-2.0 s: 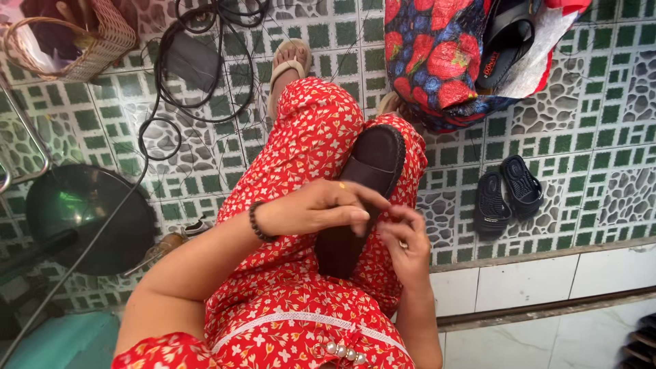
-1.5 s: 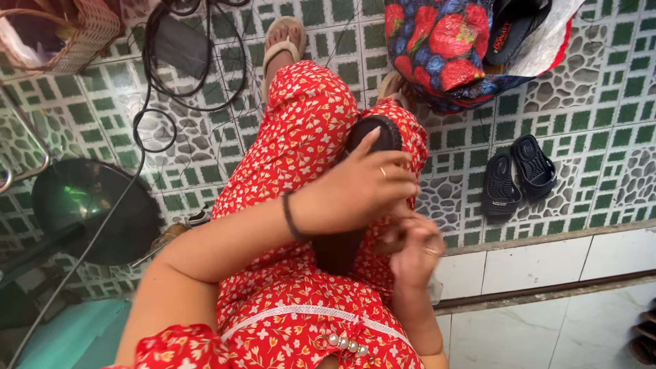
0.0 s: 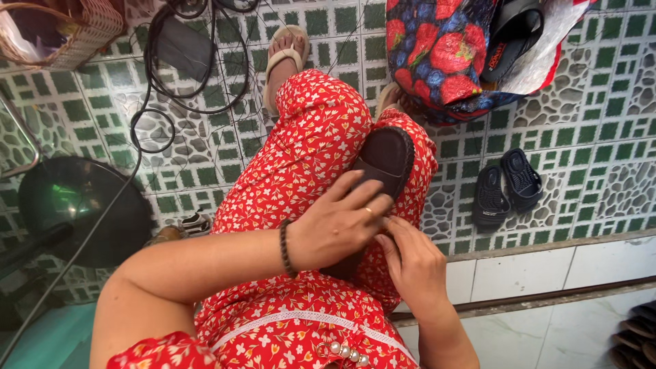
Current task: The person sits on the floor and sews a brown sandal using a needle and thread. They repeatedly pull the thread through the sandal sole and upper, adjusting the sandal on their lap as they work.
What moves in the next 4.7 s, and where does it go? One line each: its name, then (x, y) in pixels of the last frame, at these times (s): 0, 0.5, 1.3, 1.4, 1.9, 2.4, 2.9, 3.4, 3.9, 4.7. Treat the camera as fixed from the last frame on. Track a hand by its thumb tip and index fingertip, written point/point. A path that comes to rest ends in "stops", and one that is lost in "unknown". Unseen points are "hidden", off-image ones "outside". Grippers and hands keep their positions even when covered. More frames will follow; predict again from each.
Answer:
wooden-handled sewing awl: (390, 236) (386, 234) (433, 251) (426, 266) (388, 247) (549, 320) (404, 254) (422, 247) (395, 237) (404, 239)
thin dark sewing thread: hidden (369, 225) (402, 228) (397, 222) (374, 228) (492, 286) (386, 190) (412, 223) hidden hidden
left hand: (382, 230)/(381, 218) (374, 274)/(371, 267) (384, 221)/(380, 214) (380, 207)/(370, 200) (366, 250)/(392, 211) (227, 121)/(234, 92) (384, 200)/(401, 196) (387, 238)/(383, 224) (246, 105)/(242, 95) (373, 229)/(378, 204)
right hand: (378, 234)/(383, 222) (380, 229)/(381, 219) (432, 254)/(425, 234) (412, 262)/(411, 236) (370, 236)/(368, 223) (601, 323)/(586, 319) (392, 255)/(377, 252) (465, 252)/(441, 234) (387, 232)/(384, 216) (402, 249)/(403, 233)

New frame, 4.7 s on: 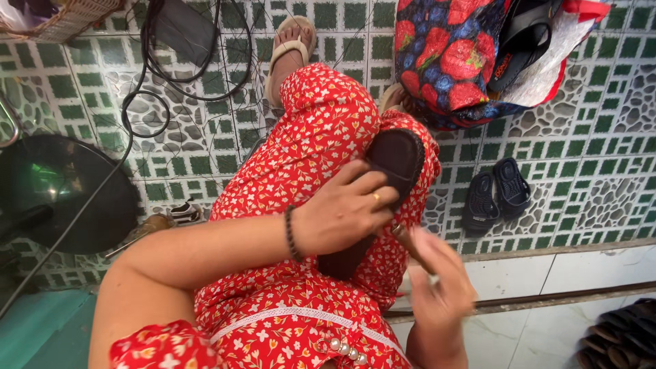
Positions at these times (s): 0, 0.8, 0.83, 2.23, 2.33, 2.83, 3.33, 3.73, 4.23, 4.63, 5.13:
wooden-handled sewing awl: (415, 250) (388, 233) (387, 232) (431, 266) (434, 268) (402, 259) (558, 354) (413, 251) (384, 251) (424, 250) (404, 244)
thin dark sewing thread: hidden (376, 222) (377, 223) (411, 226) (413, 232) (445, 261) (485, 297) (452, 261) (415, 220) hidden hidden
left hand: (379, 236)/(386, 211) (369, 242)/(382, 229) (369, 234)/(379, 222) (387, 225)/(385, 215) (388, 214)/(381, 207) (366, 237)/(380, 202) (209, 106)/(176, 62) (358, 204)/(348, 200) (435, 154)/(443, 145) (304, 146)/(298, 159) (382, 194)/(402, 168)
right hand: (412, 260)/(415, 244) (385, 238)/(389, 225) (385, 236)/(388, 223) (435, 250)/(446, 231) (423, 256)/(436, 229) (386, 249)/(381, 231) outside/(594, 358) (404, 235)/(418, 223) (410, 230)/(391, 232) (456, 252)/(446, 242) (393, 237)/(391, 221)

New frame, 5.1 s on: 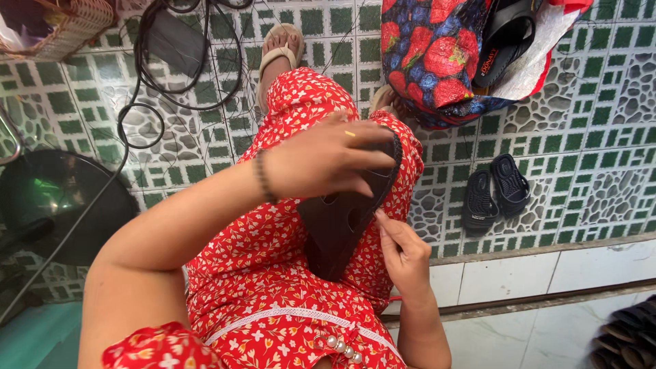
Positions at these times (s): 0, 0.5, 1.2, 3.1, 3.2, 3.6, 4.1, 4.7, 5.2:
wooden-handled sewing awl: (394, 236) (399, 225) (388, 226) (489, 277) (539, 307) (418, 245) (410, 250) (425, 243) (392, 232)
thin dark sewing thread: hidden hidden hidden (471, 256) (494, 273) (437, 228) (377, 180) (415, 218) hidden
left hand: (366, 184)/(384, 157) (387, 191)/(411, 164) (355, 234)/(351, 228) (267, 125)/(254, 109) (205, 104)/(179, 63) (341, 193)/(325, 193) (362, 214)/(360, 213) (394, 234)/(396, 207) (242, 105)/(221, 92)
right hand: (382, 229)/(379, 213) (385, 219)/(385, 212) (378, 220)/(382, 211) (528, 267)/(526, 268) (596, 308)/(585, 309) (411, 224)/(424, 211) (397, 245)/(387, 245) (460, 244)/(434, 230) (385, 225)/(381, 208)

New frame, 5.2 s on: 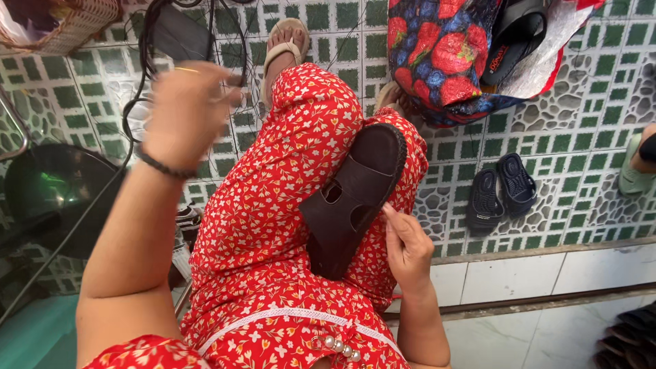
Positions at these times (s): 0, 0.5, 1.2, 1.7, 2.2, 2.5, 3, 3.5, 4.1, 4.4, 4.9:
wooden-handled sewing awl: (398, 231) (399, 220) (399, 216) (395, 218) (395, 223) (396, 216) (413, 219) (406, 231) (393, 236) (577, 320) (405, 236)
thin dark sewing thread: hidden hidden hidden hidden hidden (375, 197) (383, 206) (424, 230) (483, 265) (519, 286) (389, 210)
left hand: (247, 101)/(226, 88) (400, 191)/(393, 184) (377, 186)/(382, 162) (369, 210)/(366, 189) (375, 263)/(363, 247) (368, 202)/(373, 193) (380, 208)/(376, 191) (369, 209)/(368, 160) (365, 236)/(385, 197) (235, 103)/(222, 64) (372, 215)/(377, 220)
right hand: (390, 223)/(387, 207) (396, 217)/(392, 207) (392, 212)/(396, 202) (385, 215)/(388, 204) (383, 215)/(390, 204) (383, 212)/(391, 203) (401, 220)/(399, 206) (396, 224)/(398, 206) (386, 218)/(388, 220) (625, 322)/(608, 325) (386, 223)/(386, 217)

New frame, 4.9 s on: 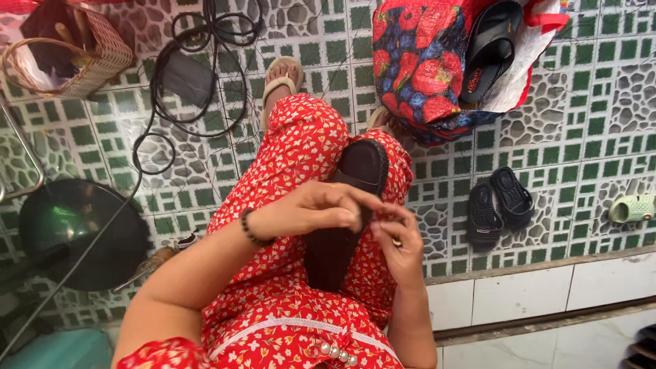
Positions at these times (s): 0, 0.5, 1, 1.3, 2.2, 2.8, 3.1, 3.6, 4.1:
wooden-handled sewing awl: (396, 241) (404, 245) (386, 229) (386, 226) (374, 231) (366, 234) stops
thin dark sewing thread: (378, 215) hidden hidden hidden hidden (363, 189) (363, 189) (360, 190) hidden
left hand: (357, 214)/(363, 220) (371, 176)/(373, 180) (369, 187)/(368, 177) (367, 190)/(373, 180) (347, 221)/(348, 203) (340, 227)/(351, 217) (346, 226)/(352, 210) (342, 227)/(338, 207) (295, 61)/(216, 41)
right hand: (377, 230)/(376, 224) (427, 217)/(409, 223) (382, 222)/(375, 203) (379, 225)/(375, 203) (365, 228)/(374, 213) (359, 231)/(367, 219) (361, 231)/(369, 217) (357, 232)/(366, 219) (360, 240)/(368, 222)

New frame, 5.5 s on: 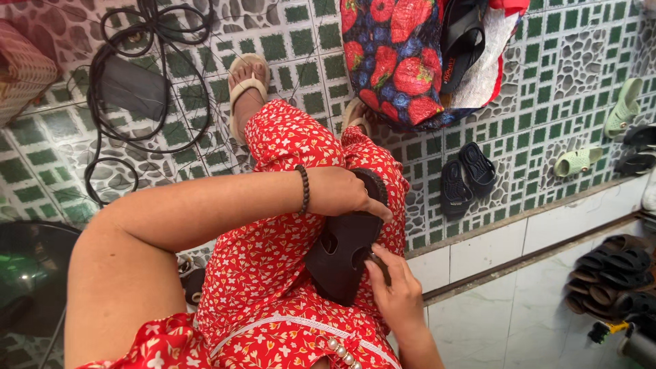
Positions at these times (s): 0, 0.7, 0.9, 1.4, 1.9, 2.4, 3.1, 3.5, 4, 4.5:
wooden-handled sewing awl: (379, 266) (415, 265) (440, 286) (497, 304) (403, 266) (405, 263) (400, 253) (405, 251) (394, 254) (390, 257)
thin dark sewing thread: hidden hidden hidden (508, 302) (374, 222) (402, 215) hidden hidden hidden hidden
left hand: (356, 199)/(394, 214) (345, 177)/(353, 153) (366, 210)/(376, 190) (149, 145)/(114, 137) (373, 237)/(369, 243) (381, 158)/(384, 158) (379, 214)/(392, 207) (383, 212)/(395, 206) (375, 212)/(395, 189) (355, 228)/(360, 226)
right hand: (371, 269)/(378, 253) (392, 257)/(404, 243) (421, 279)/(418, 272) (520, 278)/(508, 278) (386, 249)/(385, 243) (411, 243)/(402, 244) (394, 250)/(383, 237) (394, 257)/(388, 238) (383, 258)/(383, 241) (380, 255)/(388, 242)

